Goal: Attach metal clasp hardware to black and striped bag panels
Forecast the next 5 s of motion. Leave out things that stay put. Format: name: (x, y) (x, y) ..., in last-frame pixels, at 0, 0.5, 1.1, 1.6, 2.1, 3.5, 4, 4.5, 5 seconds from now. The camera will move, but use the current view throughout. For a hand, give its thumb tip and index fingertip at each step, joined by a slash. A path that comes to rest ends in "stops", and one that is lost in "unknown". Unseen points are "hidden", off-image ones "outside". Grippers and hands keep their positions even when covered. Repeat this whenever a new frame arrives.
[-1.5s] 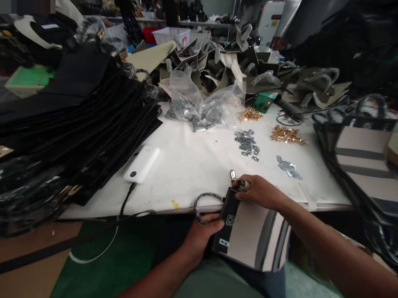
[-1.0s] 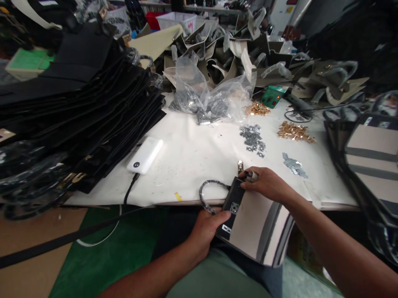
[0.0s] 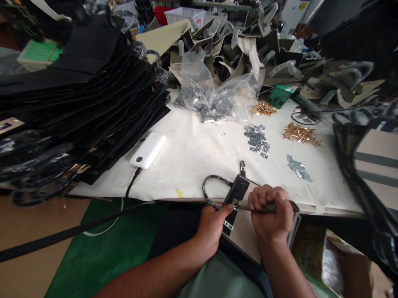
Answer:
beige and black striped bag panel with clasp: (254, 230) (252, 232) (257, 227) (252, 231) (261, 229) (266, 215) (263, 219) (261, 222) (259, 226)
tape-wrapped hand tool: (264, 207) (260, 201) (229, 194) (277, 212) (262, 203) (262, 177) (295, 165) stops
left hand: (234, 204)/(235, 200) (235, 207)/(236, 202) (233, 204)/(234, 199) (234, 207)/(235, 204) (236, 206)/(237, 205) (239, 187)/(245, 178) unknown
right hand: (276, 191)/(270, 204) (245, 192)/(246, 203) (213, 188)/(222, 199) (256, 201)/(256, 214) (248, 196)/(251, 210) (249, 177)/(251, 175) (312, 170)/(308, 167) (304, 172)/(297, 169) (303, 170)/(297, 168)

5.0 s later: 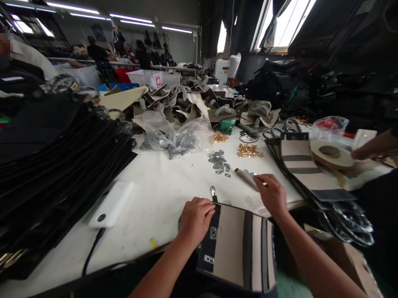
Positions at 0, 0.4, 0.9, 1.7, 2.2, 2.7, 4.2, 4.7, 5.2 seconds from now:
right hand: (253, 182)/(251, 181) (222, 210)/(217, 209) (217, 209)/(215, 212) (218, 209)/(216, 212) (220, 209)/(216, 208) (220, 210)/(216, 208) (224, 213)/(223, 217) (223, 214)/(221, 221) (224, 214)/(219, 218)

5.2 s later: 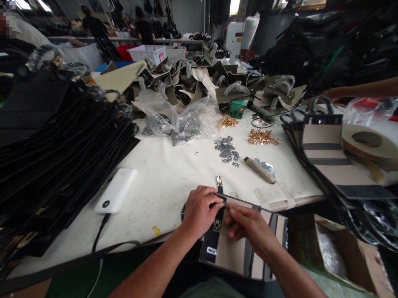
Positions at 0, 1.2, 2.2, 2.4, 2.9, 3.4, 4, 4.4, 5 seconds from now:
beige and black striped bag panel with clasp: (243, 246) (237, 244) (240, 244) (241, 245) (243, 241) (240, 227) (245, 218) (243, 218) (237, 241)
tape-wrapped hand tool: (259, 170) (259, 170) (259, 170) (259, 170) (259, 170) (259, 170) (256, 168) (256, 163) (251, 197)
right hand: (230, 209)/(223, 210) (223, 204)/(227, 207) (226, 203)/(229, 206) (227, 204)/(229, 206) (226, 203)/(228, 205) (225, 203)/(227, 204) (249, 170)/(250, 164) (250, 162)/(250, 157) (254, 178)/(258, 190)

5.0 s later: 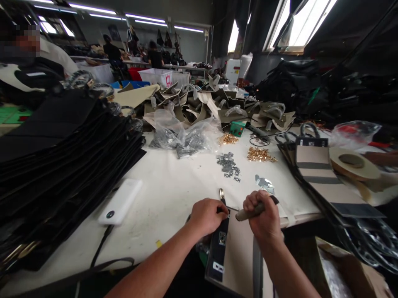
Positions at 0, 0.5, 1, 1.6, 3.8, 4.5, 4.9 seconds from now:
beige and black striped bag panel with clasp: (244, 257) (244, 258) (249, 242) (253, 244) (242, 256) stops
tape-wrapped hand tool: (256, 209) (250, 212) (252, 207) (233, 213) (235, 202) (239, 206) (234, 205)
left hand: (225, 214)/(229, 214) (225, 214)/(228, 214) (223, 214)/(227, 213) (221, 213)/(220, 215) (221, 214)/(221, 210) (222, 215)/(223, 209) (222, 215)/(224, 209)
right hand: (259, 190)/(262, 203) (256, 196)/(258, 206) (243, 198)/(242, 210) (222, 208)/(227, 217) (224, 197)/(227, 210) (231, 199)/(235, 210) (231, 198)/(234, 210)

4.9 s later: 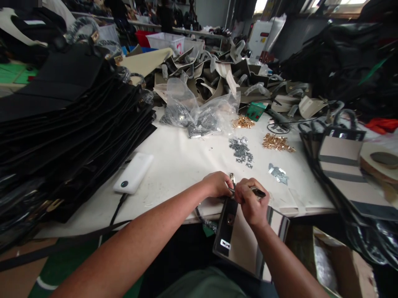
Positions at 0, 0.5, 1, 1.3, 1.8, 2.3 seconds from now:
beige and black striped bag panel with clasp: (249, 240) (249, 242) (252, 233) (252, 220) (267, 226) (275, 238)
tape-wrapped hand tool: (252, 192) (267, 194) (261, 194) (269, 180) (283, 169) (283, 169)
small silver backing plate: hidden (234, 202) (233, 199) (234, 198) (252, 218) hidden
left hand: (230, 199)/(232, 194) (230, 198)/(232, 194) (230, 197)/(231, 193) (228, 196)/(230, 191) (247, 215)/(254, 208) (261, 233)/(266, 232)
right hand: (247, 185)/(249, 197) (253, 186)/(256, 199) (243, 184)/(248, 194) (246, 184)/(247, 175) (262, 229)/(266, 226) (291, 252)/(291, 250)

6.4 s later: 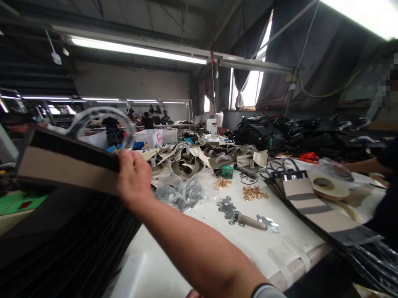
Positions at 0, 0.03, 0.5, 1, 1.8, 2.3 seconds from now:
black bag panel with striped beige lining: (72, 166) (86, 158) (239, 216) outside (282, 255) (262, 274)
right hand: (122, 151)/(114, 156) (138, 146)/(128, 150) unknown

